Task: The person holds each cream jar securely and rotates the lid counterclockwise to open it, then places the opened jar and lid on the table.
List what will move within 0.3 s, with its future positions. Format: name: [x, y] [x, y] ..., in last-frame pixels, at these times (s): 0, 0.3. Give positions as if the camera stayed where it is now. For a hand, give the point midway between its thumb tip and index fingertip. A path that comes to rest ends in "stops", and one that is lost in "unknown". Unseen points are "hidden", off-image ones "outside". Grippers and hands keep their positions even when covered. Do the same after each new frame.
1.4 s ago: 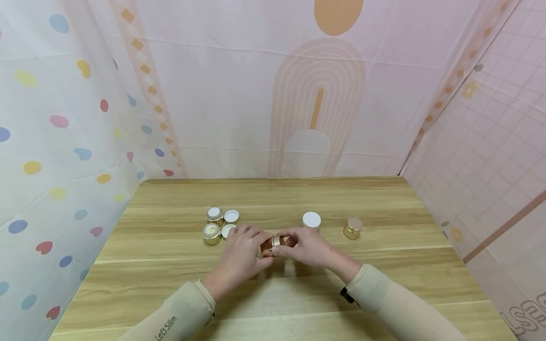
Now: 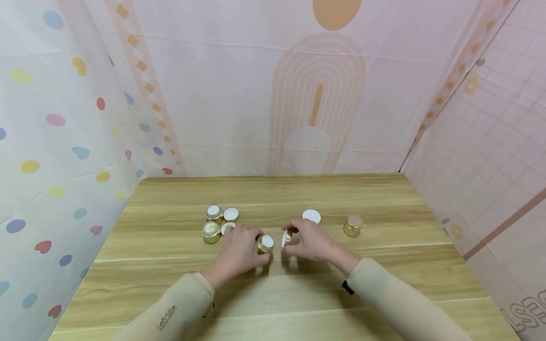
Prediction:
small gold jar with white inner seal: [265, 243] [262, 220]
small gold lid with white lining: [286, 240] [283, 215]
left hand: [254, 246] [251, 227]
right hand: [270, 237] [268, 216]

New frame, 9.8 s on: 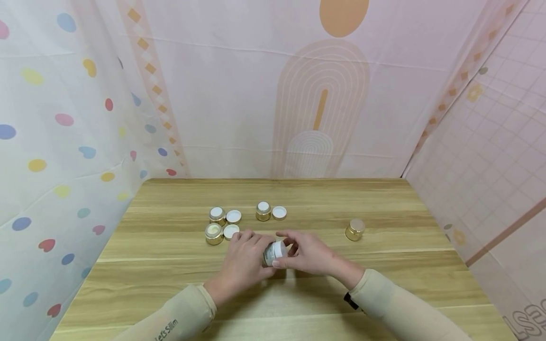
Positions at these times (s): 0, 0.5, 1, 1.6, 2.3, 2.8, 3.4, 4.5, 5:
pale grey-green cream jar: [270, 254] [271, 256] [271, 255] [272, 256] [272, 257] [273, 255] [271, 253] [273, 234] [269, 229]
white plastic lid: [280, 251] [280, 252] [279, 251] [281, 254] [281, 254] [282, 252] [292, 249] [291, 233] [285, 229]
left hand: [264, 252] [264, 253] [264, 254] [264, 253] [264, 256] [267, 255] [262, 252] [260, 241] [257, 231]
right hand: [262, 246] [261, 250] [262, 248] [264, 253] [264, 252] [262, 252] [273, 248] [275, 230] [270, 227]

